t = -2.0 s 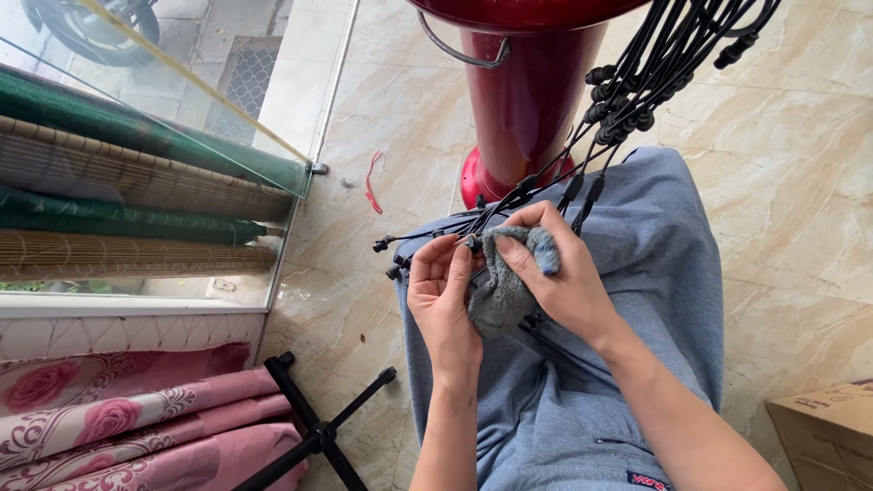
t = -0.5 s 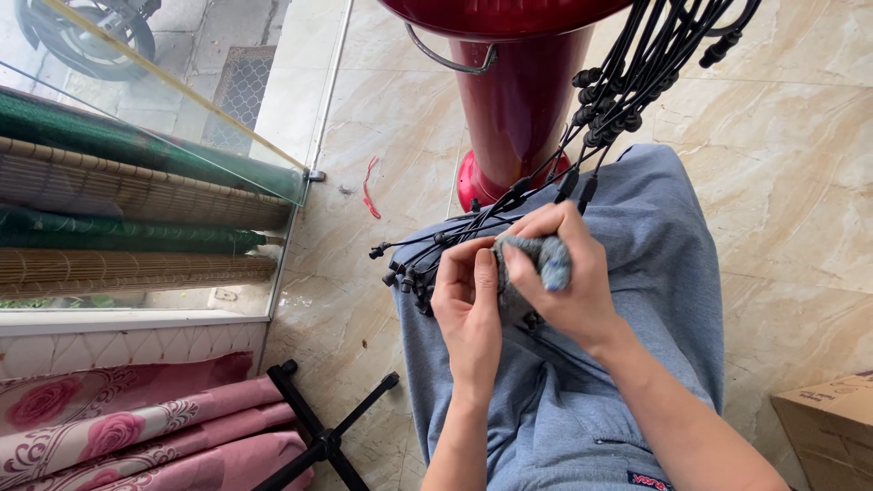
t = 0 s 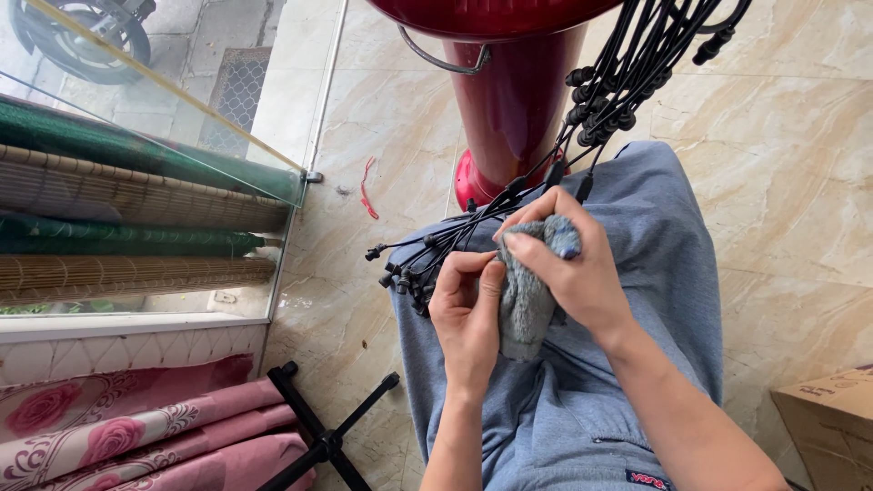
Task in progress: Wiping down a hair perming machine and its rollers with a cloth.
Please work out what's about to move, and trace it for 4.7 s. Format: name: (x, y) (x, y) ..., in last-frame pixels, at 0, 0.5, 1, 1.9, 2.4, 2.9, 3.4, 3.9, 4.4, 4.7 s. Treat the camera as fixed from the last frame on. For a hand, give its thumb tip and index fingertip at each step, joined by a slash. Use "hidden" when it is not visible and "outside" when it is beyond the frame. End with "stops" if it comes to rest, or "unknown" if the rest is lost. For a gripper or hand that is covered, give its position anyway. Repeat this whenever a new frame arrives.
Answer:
grey-blue cleaning cloth: (529, 284) (516, 273) (510, 272) (512, 281) (519, 284) (512, 280) (531, 270) (534, 273) (514, 273) (505, 286)
black perm cable with connector: (499, 256) (484, 245) (482, 245) (475, 244) (492, 246) (479, 241) (493, 251) (450, 248) (467, 252) (427, 247)
left hand: (493, 264)/(495, 262) (472, 259)/(476, 246) (472, 259)/(475, 246) (462, 252)/(466, 237) (488, 257)/(486, 242) (460, 251)/(469, 243) (489, 256)/(493, 257) (429, 247)/(452, 277) (454, 251)/(470, 273) (414, 254)/(443, 271)
right hand: (513, 236)/(524, 228) (493, 267)/(506, 249) (494, 257)/(509, 241) (498, 256)/(513, 238) (505, 250)/(523, 238) (500, 270)/(517, 255) (505, 257)/(522, 243) (513, 256)/(531, 238) (488, 263)/(501, 245) (479, 276)/(492, 259)

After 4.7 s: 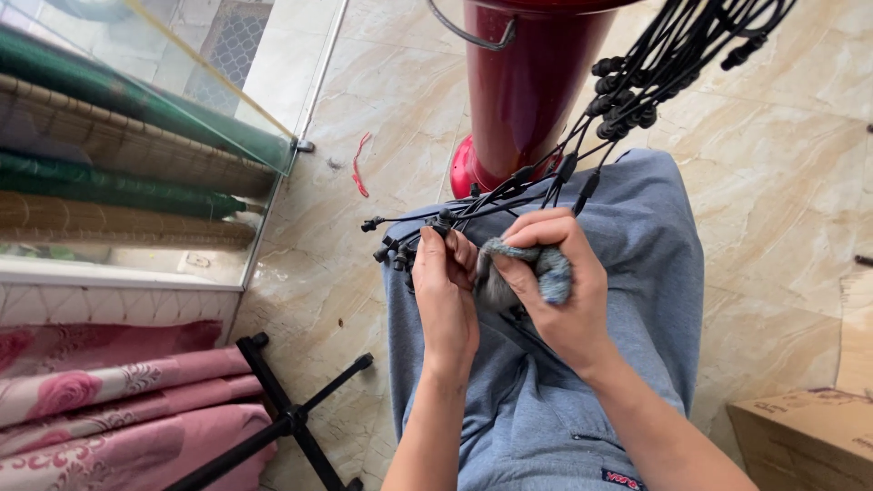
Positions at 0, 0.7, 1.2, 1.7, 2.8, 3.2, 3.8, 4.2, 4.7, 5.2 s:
grey-blue cleaning cloth: (520, 273) (492, 305) (500, 311) (495, 319) (489, 284) (530, 288) (562, 264) (539, 247) (530, 274) (625, 247)
black perm cable with connector: (439, 225) (460, 247) (465, 253) (459, 250) (462, 252) (457, 239) (433, 235) (477, 239) (491, 240) (445, 241)
left hand: (425, 230)/(452, 251) (442, 253)/(464, 255) (441, 258)/(464, 285) (439, 258)/(461, 271) (446, 255)/(465, 264) (451, 252)/(452, 251) (434, 253)/(431, 243) (483, 255)/(477, 229) (478, 248)/(475, 239) (437, 253)/(433, 247)
right hand: (494, 259)/(510, 243) (483, 255)/(464, 238) (495, 258)/(488, 243) (485, 264)/(464, 239) (483, 257)/(486, 242) (527, 243)/(524, 242) (581, 206)/(571, 197) (533, 239)/(540, 215) (522, 254)/(524, 236) (649, 205)/(644, 194)

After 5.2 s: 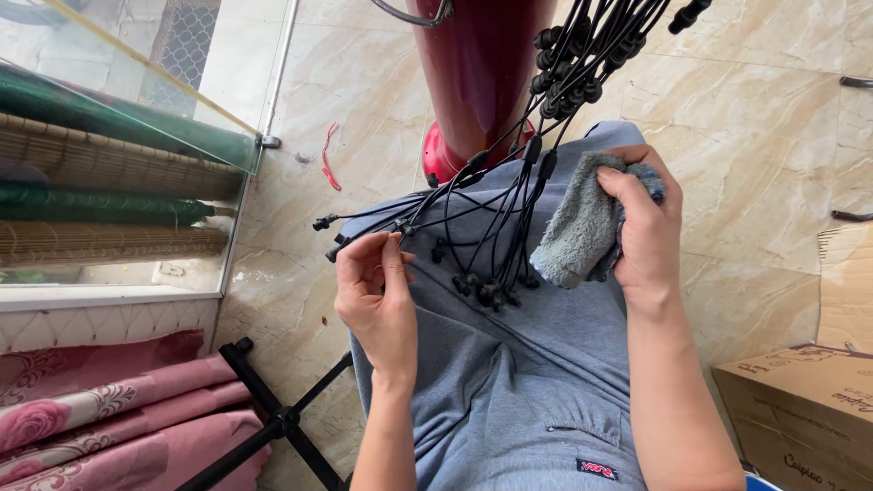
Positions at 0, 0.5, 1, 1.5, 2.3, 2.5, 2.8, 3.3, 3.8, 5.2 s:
grey-blue cleaning cloth: (587, 218) (540, 294) (512, 307) (467, 301) (391, 276) (397, 273) (402, 270) (429, 281) (438, 275) (441, 269)
black perm cable with connector: (438, 252) (437, 276) (452, 275) (410, 254) (356, 258) (357, 253) (364, 251) (390, 261) (399, 259) (410, 262)
left hand: (395, 243)/(390, 237) (444, 268)/(438, 260) (441, 273)/(448, 258) (424, 272)/(422, 245) (354, 267)/(362, 251) (359, 264)/(362, 241) (363, 258)/(364, 239) (391, 268)/(388, 260) (393, 264)/(397, 257) (412, 270)/(403, 254)
right hand: (607, 172)/(601, 161) (501, 263)/(492, 256) (465, 296)/(467, 286) (435, 304)/(424, 266) (370, 257)/(367, 243) (385, 242)/(378, 239) (386, 254)/(388, 236) (413, 239)/(426, 231) (423, 223)/(433, 220) (431, 232)/(440, 224)

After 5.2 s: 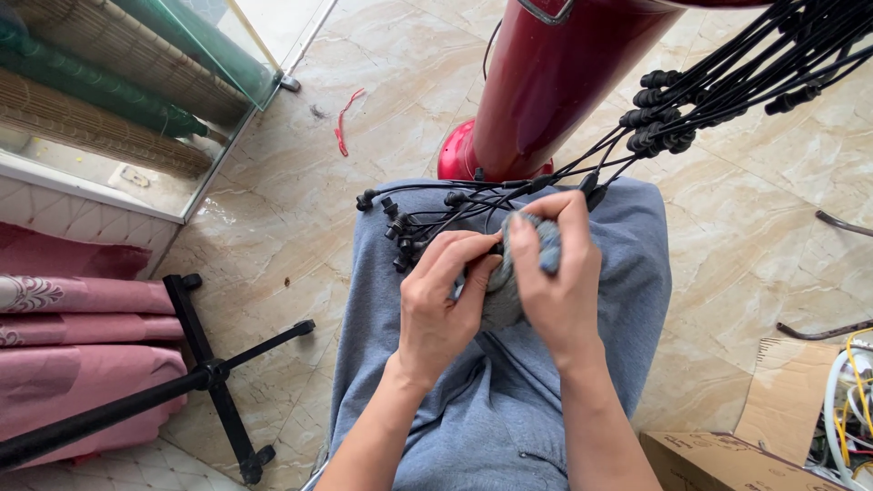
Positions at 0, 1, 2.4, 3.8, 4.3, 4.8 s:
grey-blue cleaning cloth: (516, 262) (495, 264) (491, 271) (493, 278) (498, 268) (517, 274)
black perm cable with connector: (498, 245) (473, 238) (463, 235) (466, 229) stops
left hand: (490, 254)/(489, 236) (462, 247)/(463, 235) (454, 245)/(451, 227) (460, 239)/(456, 222) (464, 242)/(462, 228) (450, 236)/(448, 215)
right hand: (517, 222)/(528, 217) (478, 239)/(492, 230) (475, 252)/(488, 244) (490, 246)/(503, 239) (489, 246)/(509, 237) (502, 257)/(520, 248)

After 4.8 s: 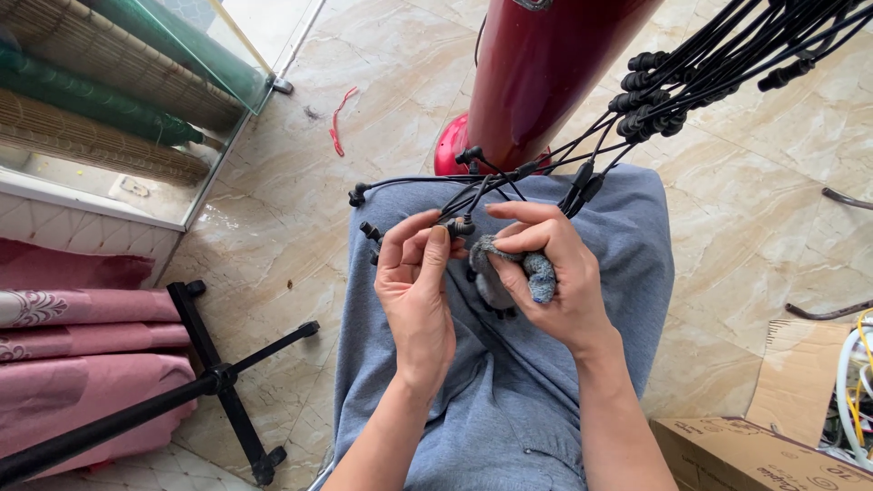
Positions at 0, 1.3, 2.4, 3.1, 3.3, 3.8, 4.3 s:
grey-blue cleaning cloth: (507, 270) (489, 290) (501, 292) (521, 257) (527, 261) (517, 267) (535, 261)
black perm cable with connector: (458, 226) (462, 231) (477, 231) (476, 228) (487, 237) (482, 229) (500, 242)
left hand: (439, 234)/(438, 214) (446, 240)/(465, 243) (458, 239)/(473, 241) (465, 238)/(471, 236) (477, 246)/(481, 238) (471, 238)/(478, 235) (498, 252)/(495, 242)
right hand: (492, 254)/(510, 244) (482, 250)/(478, 229) (494, 244)/(496, 231) (513, 235)/(528, 224) (523, 226)/(537, 221) (519, 230)/(528, 223) (534, 225)/(545, 220)

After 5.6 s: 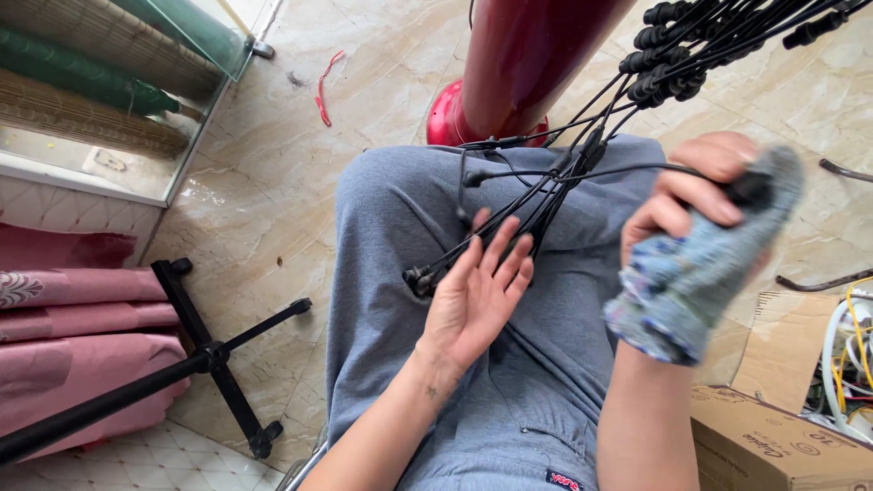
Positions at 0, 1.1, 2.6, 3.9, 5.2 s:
grey-blue cleaning cloth: (703, 262) (457, 291) (442, 246) (436, 242) (456, 246)
black perm cable with connector: hidden (322, 240) (414, 218) (407, 217) (421, 216)
left hand: (475, 242)/(491, 215) (350, 223)/(363, 199) (405, 228)/(405, 205) (401, 226)/(400, 211) (410, 217)/(414, 216)
right hand: (764, 203)/(746, 181) (432, 259)/(425, 237) (445, 200)/(450, 192) (419, 222)/(429, 209) (437, 218)/(444, 210)

